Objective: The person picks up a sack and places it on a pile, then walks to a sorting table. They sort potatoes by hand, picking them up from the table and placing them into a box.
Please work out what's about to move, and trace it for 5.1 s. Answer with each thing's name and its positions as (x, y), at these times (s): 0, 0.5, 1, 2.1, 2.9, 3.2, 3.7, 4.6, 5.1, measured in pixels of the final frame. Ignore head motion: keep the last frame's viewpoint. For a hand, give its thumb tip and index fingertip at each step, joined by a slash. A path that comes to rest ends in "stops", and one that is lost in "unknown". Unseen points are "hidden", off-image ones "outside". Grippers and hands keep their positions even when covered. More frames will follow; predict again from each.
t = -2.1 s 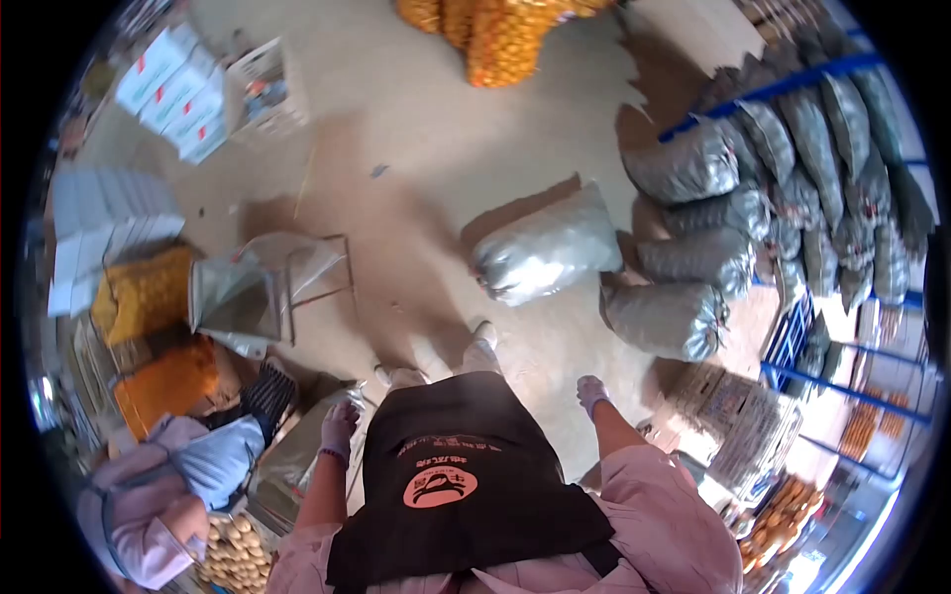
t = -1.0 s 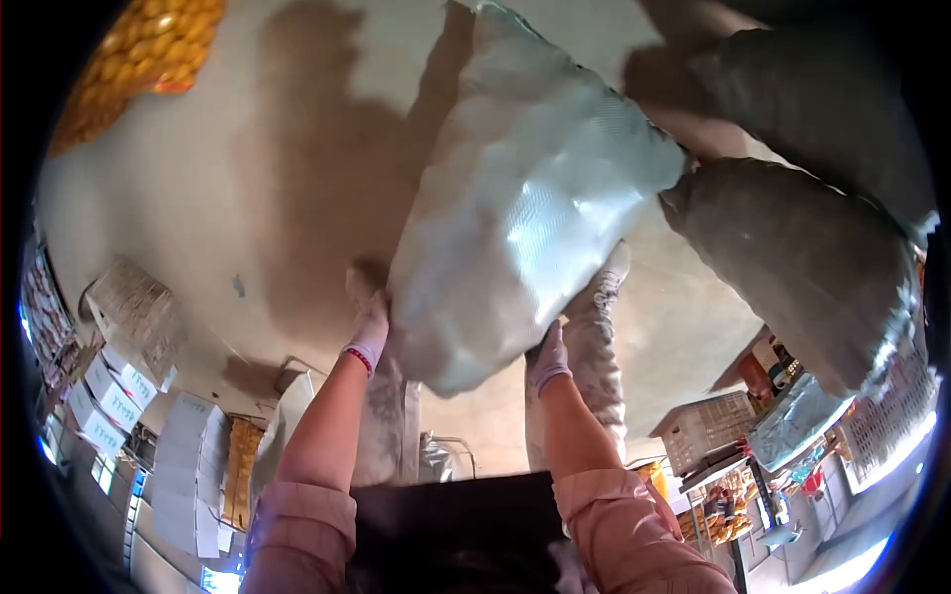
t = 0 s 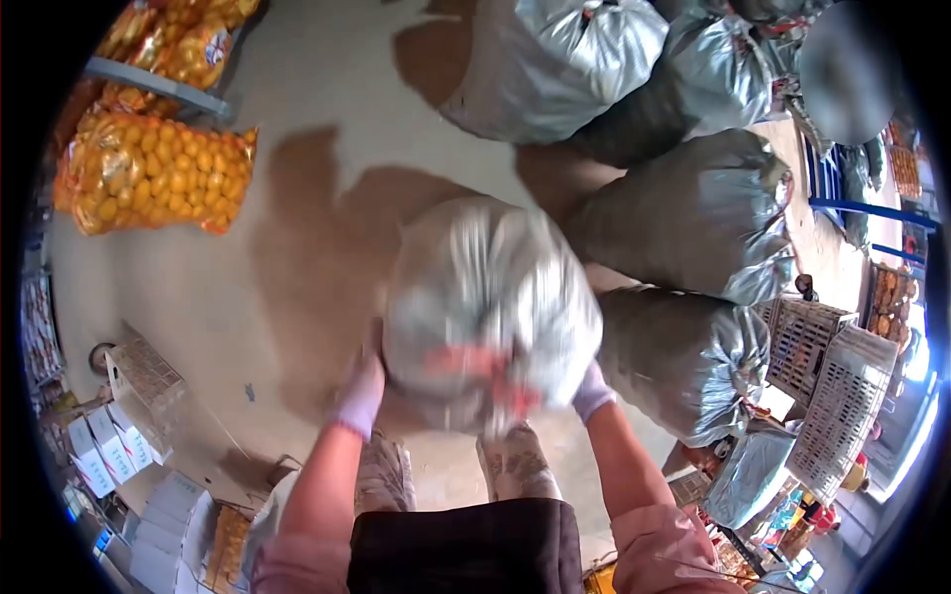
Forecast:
gray woven sack: (490, 312) (469, 130) (385, 171) hidden hidden hidden hidden hidden hidden
left hand: (369, 318)/(395, 320) (400, 384)/(413, 370) (273, 526)/(276, 522) outside outside outside outside outside outside
right hand: (569, 348)/(552, 340) (482, 168)/(496, 100) (431, 400)/(433, 355) outside/(335, 587) outside outside outside outside outside

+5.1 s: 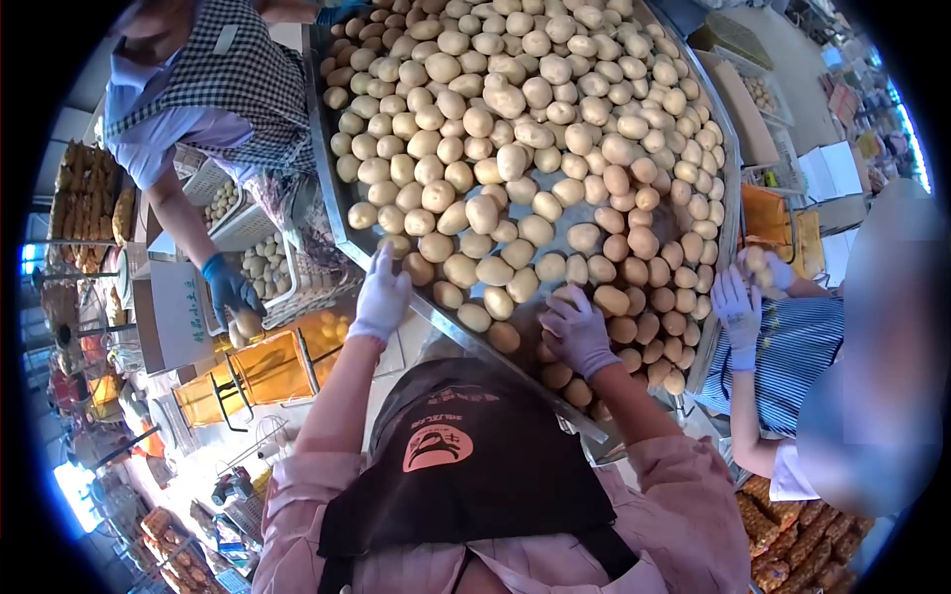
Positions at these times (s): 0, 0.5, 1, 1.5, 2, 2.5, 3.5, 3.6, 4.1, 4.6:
handful of potatoes: hidden hidden hidden (420, 305) (379, 339) (359, 357) (307, 401) (275, 405) hidden hidden
handful of potatoes: hidden hidden hidden hidden hidden (480, 164) (323, 390) (273, 401) hidden hidden
left hand: (404, 277)/(395, 250) (410, 305)/(420, 301) (427, 244)/(418, 233) (403, 277)/(443, 278) (336, 318)/(383, 306) (313, 337)/(356, 323) (272, 400)/(295, 379) (248, 409)/(266, 389) (309, 377)/(310, 370) (476, 271)/(482, 244)
right hand: (556, 314)/(560, 312) (412, 238)/(409, 223) (528, 309)/(531, 286) (464, 290)/(461, 279) (463, 220)/(478, 191) (472, 176)/(477, 146) (304, 373)/(311, 379) (251, 392)/(265, 388) (354, 320)/(358, 296) (549, 335)/(550, 325)

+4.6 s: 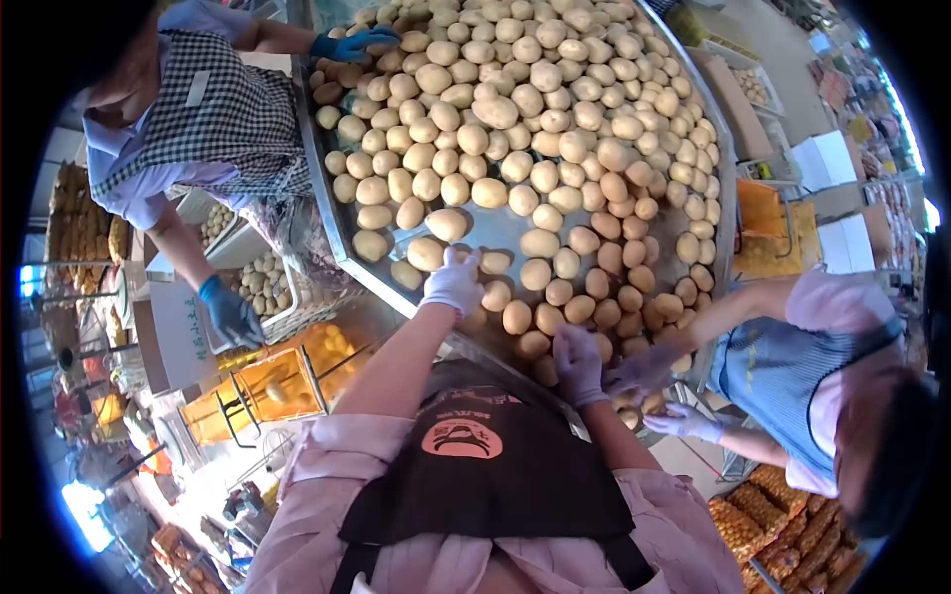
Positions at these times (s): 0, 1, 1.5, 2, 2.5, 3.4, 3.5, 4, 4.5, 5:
potato: hidden (364, 436) (338, 455) (268, 400) hidden hidden hidden hidden hidden hidden
potato: hidden (299, 285) (155, 473) hidden hidden hidden hidden hidden hidden hidden
handful of potatoes: hidden hidden hidden hidden hidden (451, 341) (452, 343) (470, 336) (449, 348) (439, 351)
left hand: (477, 284)/(482, 256) (335, 408)/(357, 411) (314, 441)/(323, 438) (255, 419)/(273, 413) (388, 316)/(390, 304) (444, 313)/(457, 316) (449, 321)/(459, 324) (458, 309)/(487, 316) (428, 318)/(453, 317) (416, 324)/(445, 322)
right hand: (552, 344)/(552, 334) (291, 269)/(289, 254) (212, 476)/(197, 459) (346, 374)/(337, 354) (584, 298)/(588, 282) (559, 276)/(572, 249) (550, 294)/(562, 266) (524, 276)/(528, 263) (565, 217)/(576, 204) (499, 247)/(498, 226)

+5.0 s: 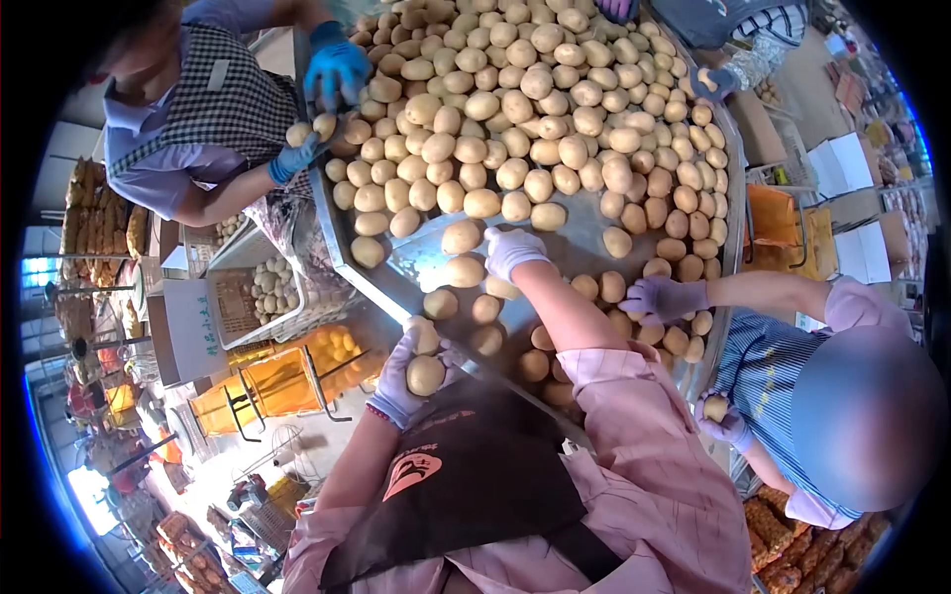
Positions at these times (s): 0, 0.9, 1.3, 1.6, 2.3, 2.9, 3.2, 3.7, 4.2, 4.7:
handful of potatoes: (423, 358) (278, 401) hidden hidden hidden hidden hidden hidden hidden hidden
handful of potatoes: hidden hidden hidden hidden hidden hidden hidden (434, 373) (423, 401) (428, 373)
left hand: (401, 330)/(431, 329) (268, 408)/(282, 394) (401, 282)/(373, 247) (445, 172)/(422, 146) (508, 332)/(510, 315) (448, 358)/(454, 344) (430, 342)/(444, 333) (425, 344)/(446, 354) (416, 361)/(434, 345) (409, 332)/(443, 338)
right hand: (490, 256)/(491, 233) (403, 346)/(410, 322) (598, 314)/(605, 307) (575, 92)/(578, 83) (475, 180)/(482, 152) (528, 208)/(533, 189) (542, 210)/(558, 215) (536, 258)/(543, 245) (479, 307)/(483, 291) (507, 323)/(520, 292)

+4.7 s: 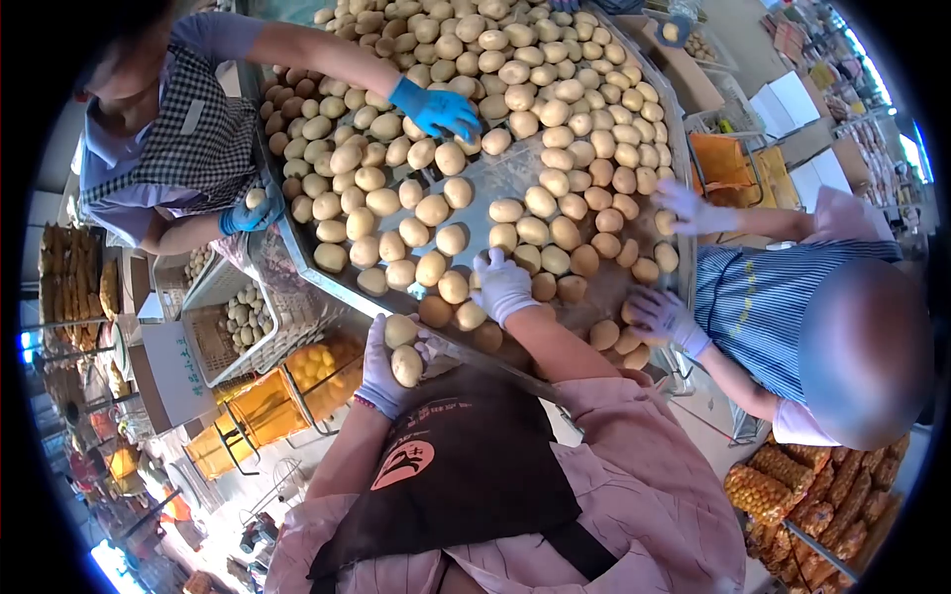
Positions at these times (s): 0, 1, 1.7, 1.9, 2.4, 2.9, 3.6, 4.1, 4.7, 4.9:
handful of potatoes: (403, 350) (378, 354) (274, 428) hidden hidden hidden hidden hidden hidden hidden
handful of potatoes: hidden hidden hidden hidden hidden (473, 264) (396, 326) (371, 355) (330, 412) (327, 416)
handful of potatoes: hidden hidden hidden hidden hidden hidden hidden hidden (465, 179) (515, 148)
left hand: (378, 312)/(412, 314) (335, 335)/(373, 320) (269, 436)/(281, 426) (293, 342)/(293, 335) (472, 236)/(472, 208) (488, 271)/(480, 252) (362, 293)/(407, 287) (325, 338)/(375, 322) (291, 413)/(324, 387) (290, 419)/(316, 393)
right hand: (473, 294)/(480, 262) (389, 249)/(387, 230) (447, 282)/(449, 261) (444, 330)/(436, 308) (496, 104)/(499, 89) (520, 210)/(529, 186) (478, 237)/(475, 209) (412, 226)/(412, 215) (445, 170)/(454, 169) (508, 135)/(516, 130)

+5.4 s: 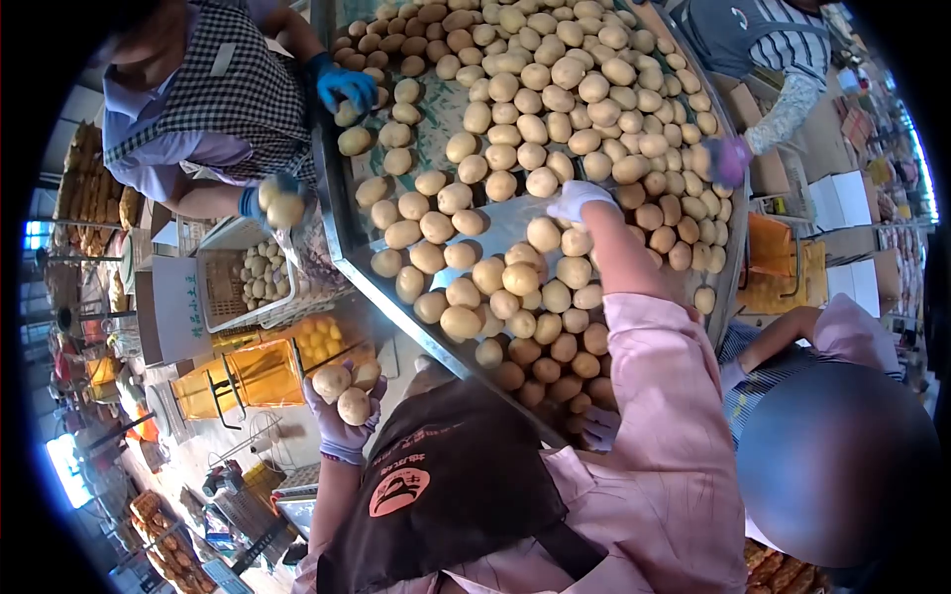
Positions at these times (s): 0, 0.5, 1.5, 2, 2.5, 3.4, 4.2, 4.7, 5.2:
handful of potatoes: (568, 212) (379, 357) hidden hidden hidden hidden hidden hidden hidden
handful of potatoes: hidden hidden hidden hidden hidden (434, 334) (414, 345) (378, 385) (360, 390)
handful of potatoes: hidden hidden hidden hidden hidden hidden (474, 224) (442, 160) (455, 216)
left hand: (304, 375)/(347, 362) (316, 372)/(370, 361) (354, 340)/(347, 322) (484, 217)/(473, 196) (496, 238)/(485, 207) (390, 304)/(438, 294) (372, 319)/(419, 308) (335, 367)/(375, 354) (325, 374)/(360, 362)
right hand: (555, 207)/(568, 203) (360, 357)/(367, 329) (455, 345)/(459, 325) (589, 253)/(593, 248) (520, 147)/(528, 145) (490, 126)/(481, 106) (461, 243)/(469, 215) (421, 157)/(444, 141) (472, 191)/(448, 207)

